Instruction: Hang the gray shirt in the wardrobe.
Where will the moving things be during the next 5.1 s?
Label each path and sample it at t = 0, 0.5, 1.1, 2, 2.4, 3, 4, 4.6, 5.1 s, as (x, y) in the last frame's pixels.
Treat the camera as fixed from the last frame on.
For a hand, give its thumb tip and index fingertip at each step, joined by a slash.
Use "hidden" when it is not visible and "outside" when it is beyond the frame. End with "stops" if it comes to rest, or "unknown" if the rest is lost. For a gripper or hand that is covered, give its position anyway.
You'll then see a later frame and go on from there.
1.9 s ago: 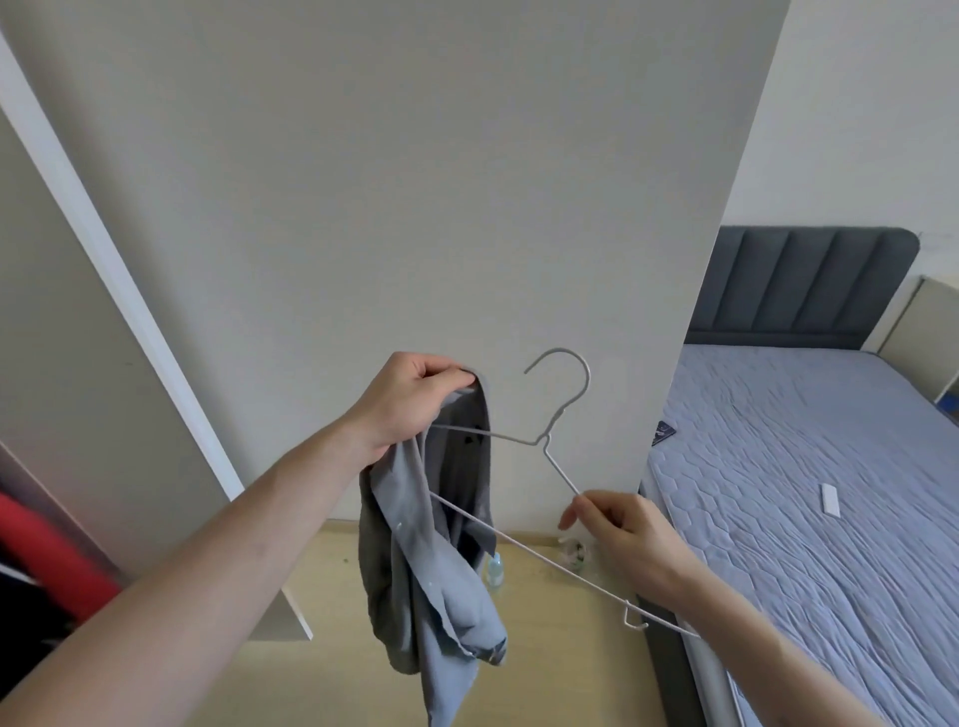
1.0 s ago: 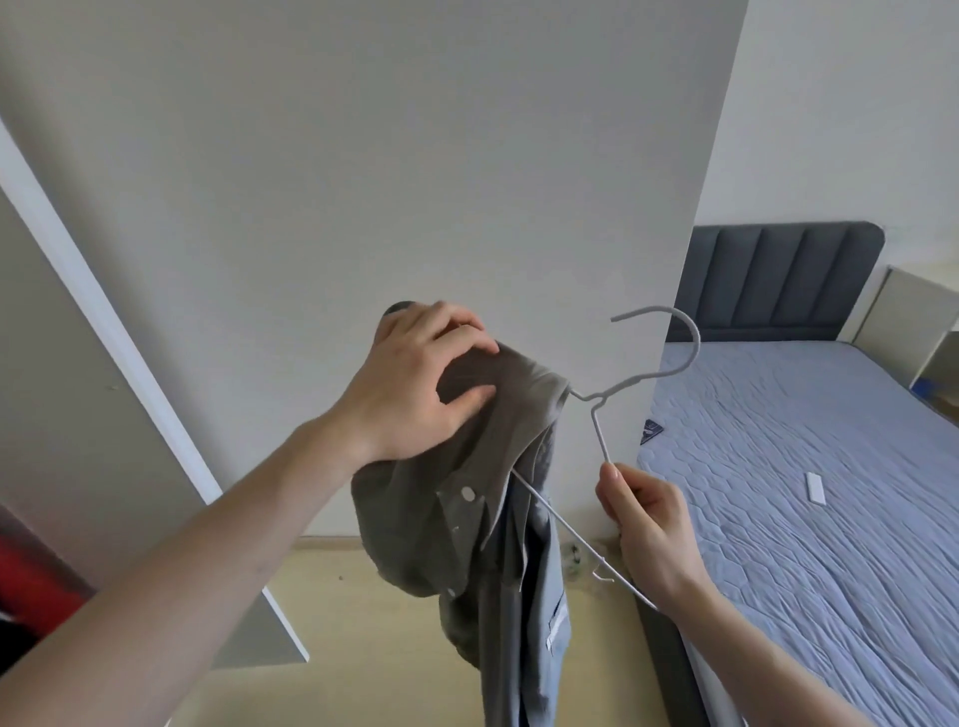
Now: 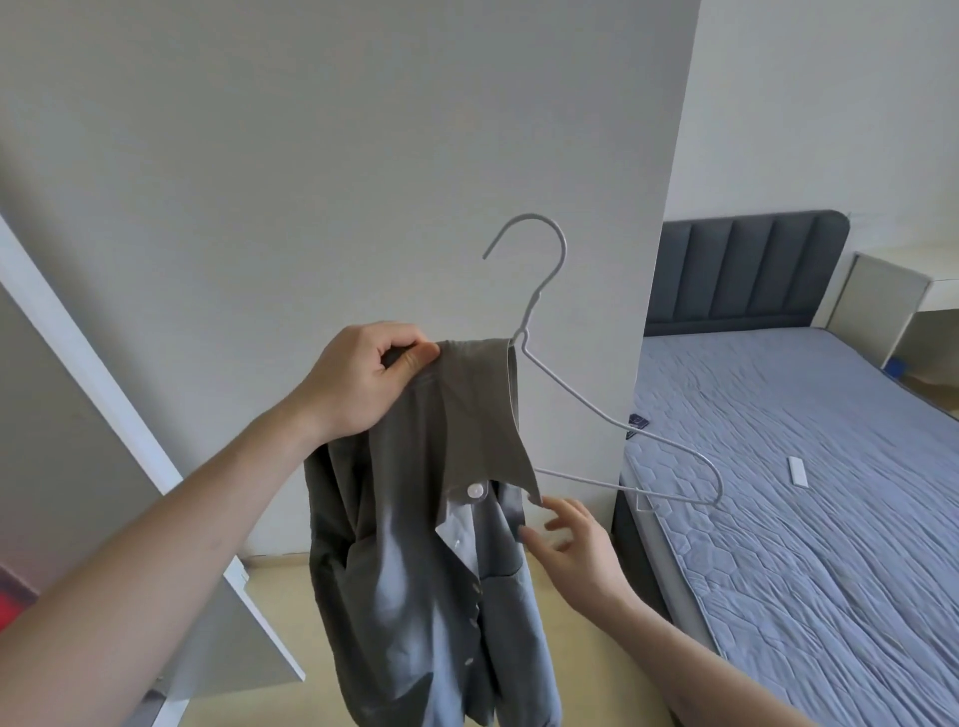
gray button-up shirt: (435, 547) (447, 550) (464, 527) (472, 509) (472, 502) (520, 506) (336, 603) outside outside
white wire hanger: (521, 360) (474, 391) (460, 371) (464, 346) (465, 349) (475, 349) (216, 470) outside outside
left hand: (431, 343)/(427, 370) (383, 376)/(381, 402) (391, 374)/(394, 392) (383, 358)/(388, 376) (385, 363)/(389, 382) (400, 367)/(402, 383) (191, 539)/(136, 596) outside outside
right hand: (518, 530)/(524, 502) (619, 440)/(613, 450) (508, 391)/(512, 410) (565, 393)/(558, 364) (570, 390)/(551, 383) (550, 397)/(558, 387) (315, 500)/(322, 502) (8, 661)/(78, 663) outside

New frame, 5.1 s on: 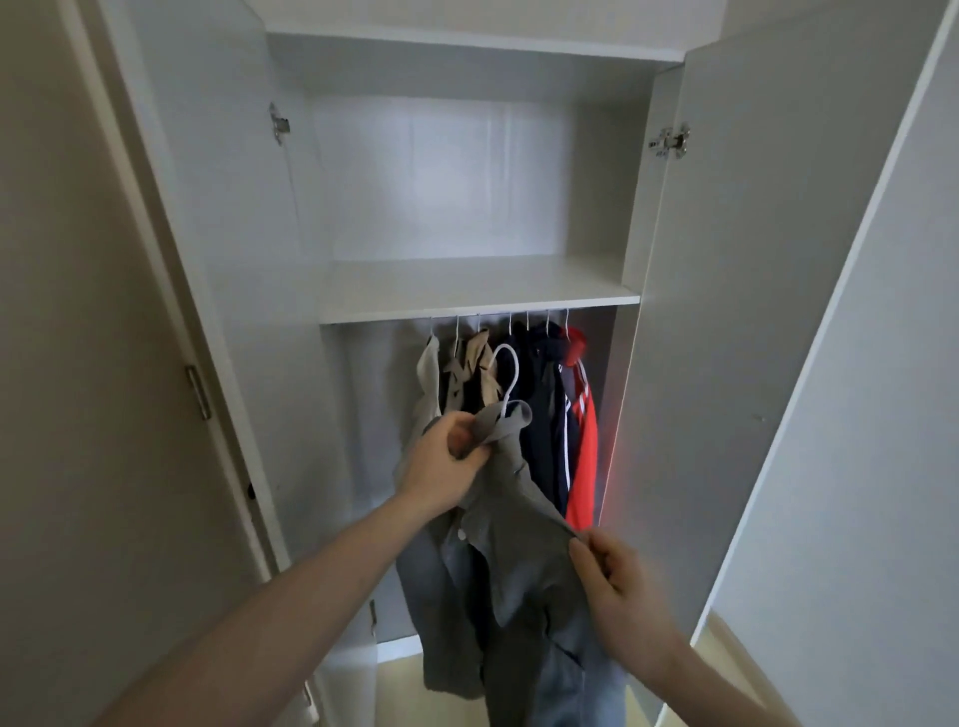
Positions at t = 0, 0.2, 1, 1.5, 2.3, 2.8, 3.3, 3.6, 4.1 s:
gray button-up shirt: (509, 577) (501, 530) (478, 469) (417, 470) (404, 439) (405, 440) (410, 437) (410, 434) (417, 383)
white wire hanger: (502, 414) (482, 389) (426, 357) (402, 365) hidden hidden hidden hidden hidden
left hand: (494, 446)/(486, 426) (472, 419)/(466, 400) (436, 416)/(437, 428) (400, 409)/(401, 422) (395, 357)/(394, 366) (402, 358)/(398, 367) (410, 366)/(408, 377) (412, 375)/(406, 377) (435, 407)/(434, 396)
right hand: (569, 545)/(577, 576) (540, 504)/(550, 530) (461, 435)/(463, 449) (470, 416)/(469, 419) (474, 390)/(476, 385) (492, 388)/(492, 384) (486, 398)/(485, 393) (483, 399)/(483, 395) (507, 411)/(505, 402)

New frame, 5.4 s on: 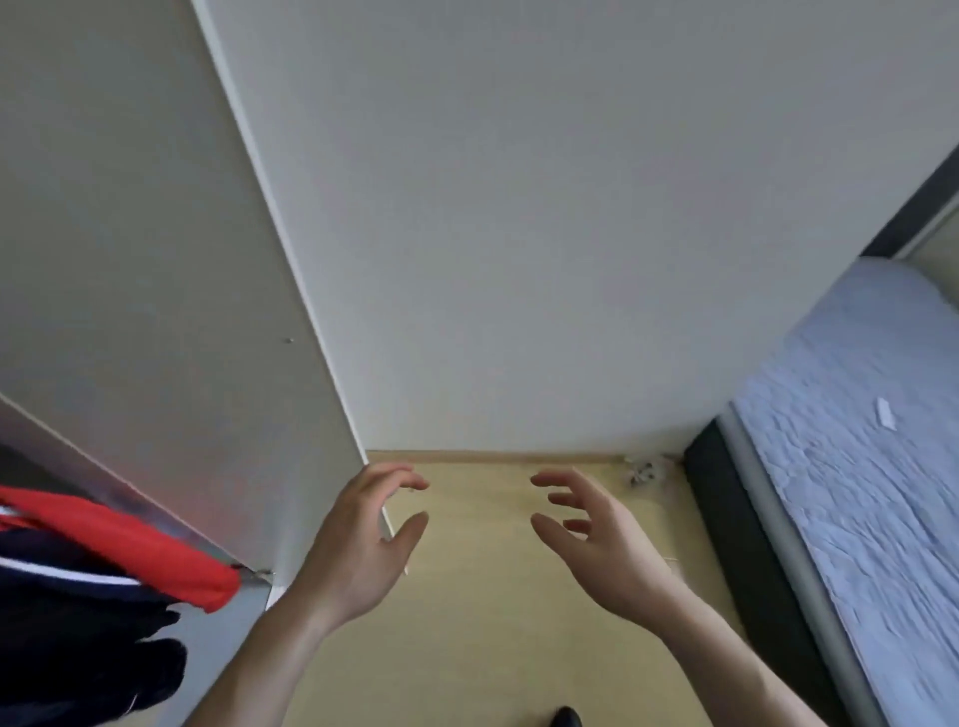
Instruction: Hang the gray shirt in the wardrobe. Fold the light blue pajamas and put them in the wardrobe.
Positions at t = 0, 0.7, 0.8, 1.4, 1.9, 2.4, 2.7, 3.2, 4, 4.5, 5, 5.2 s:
left hand: (422, 518)/(428, 490) outside outside outside outside outside outside outside outside outside outside outside
right hand: (536, 512)/(531, 481) outside outside outside outside outside outside outside outside outside outside outside

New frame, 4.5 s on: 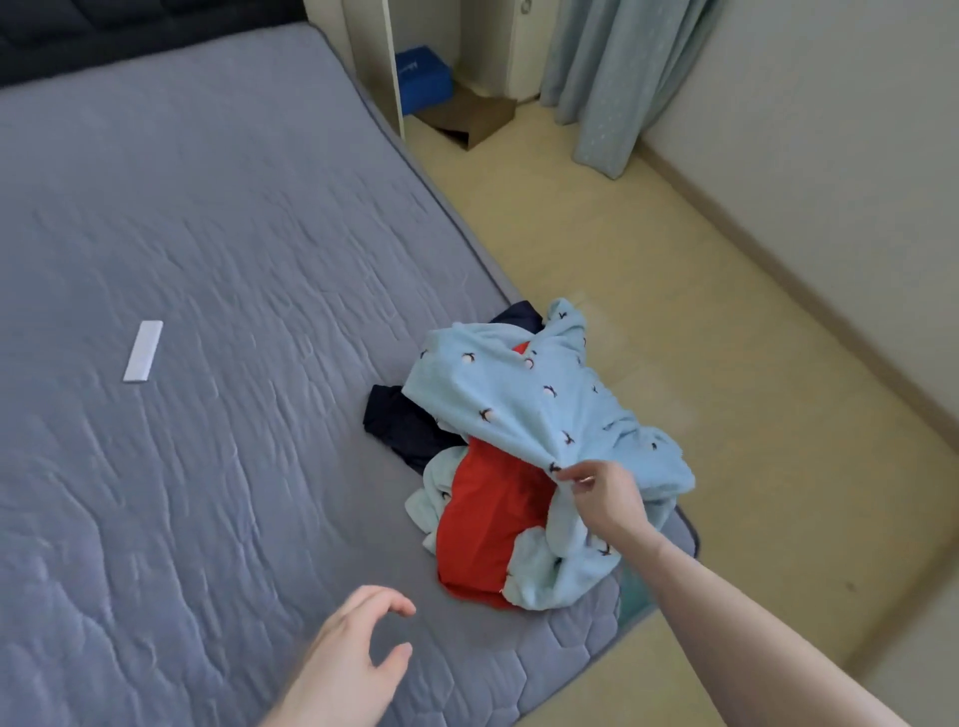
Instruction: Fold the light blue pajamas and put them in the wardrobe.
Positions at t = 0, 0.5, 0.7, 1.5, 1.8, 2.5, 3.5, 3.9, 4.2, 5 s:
light blue patterned pajama top: (542, 420) (486, 643) outside hidden hidden outside hidden outside outside hidden
left hand: (409, 643)/(419, 617) outside outside unknown

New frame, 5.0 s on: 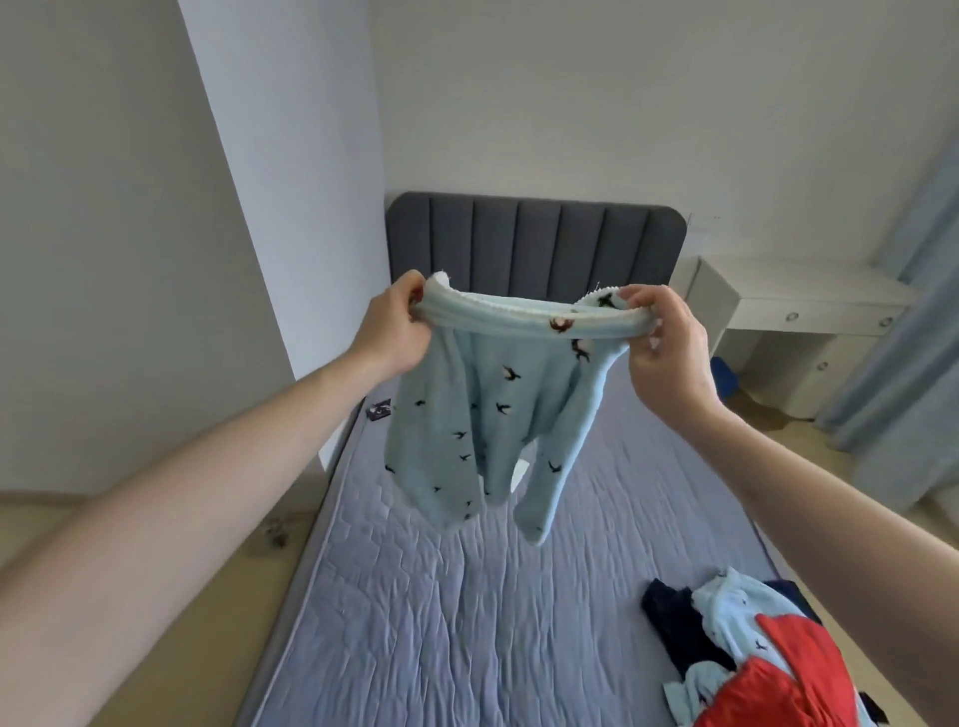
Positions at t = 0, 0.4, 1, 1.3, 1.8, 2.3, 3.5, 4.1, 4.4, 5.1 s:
light blue patterned pajama top: (502, 397) (486, 530) (476, 678) (472, 676) (466, 667) (464, 667) (463, 681) (499, 674) (496, 671) (486, 652)
left hand: (411, 320)/(426, 308) (409, 595)/(430, 583) outside (373, 710)/(374, 703) (379, 637)/(381, 645) (328, 715)/(297, 709) outside outside outside (380, 665)/(361, 671)
right hand: (643, 342)/(626, 311) (588, 613)/(562, 597) outside outside outside/(497, 703) outside/(491, 698) outside outside outside (423, 636)/(435, 592)

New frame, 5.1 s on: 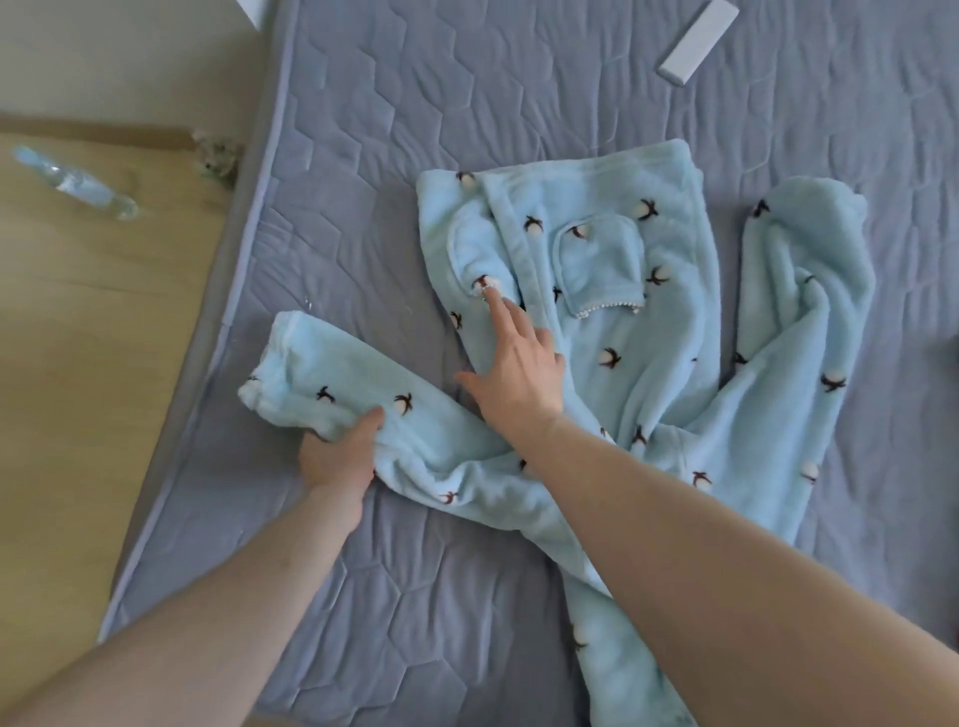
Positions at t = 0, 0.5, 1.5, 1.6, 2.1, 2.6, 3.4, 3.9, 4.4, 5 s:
light blue patterned pajama top: (599, 412) (641, 419) (757, 460) (745, 453) (695, 448) (730, 460) (689, 488) (738, 495) (669, 473) (674, 474)
left hand: (378, 407)/(346, 410) (396, 335)/(375, 317) (824, 368)/(814, 332) (719, 421)/(707, 381) (664, 610)/(587, 517) (616, 607)/(542, 505) (666, 423)/(600, 392) (651, 347)/(661, 331) (570, 584)/(551, 559) outside
right hand: (464, 370)/(493, 286) (717, 294)/(725, 267) (905, 540)/(913, 504) (865, 532)/(879, 500) (825, 312)/(873, 343) (938, 344)/outside (707, 428)/(777, 380) outside (771, 556)/(802, 504) outside/(704, 712)

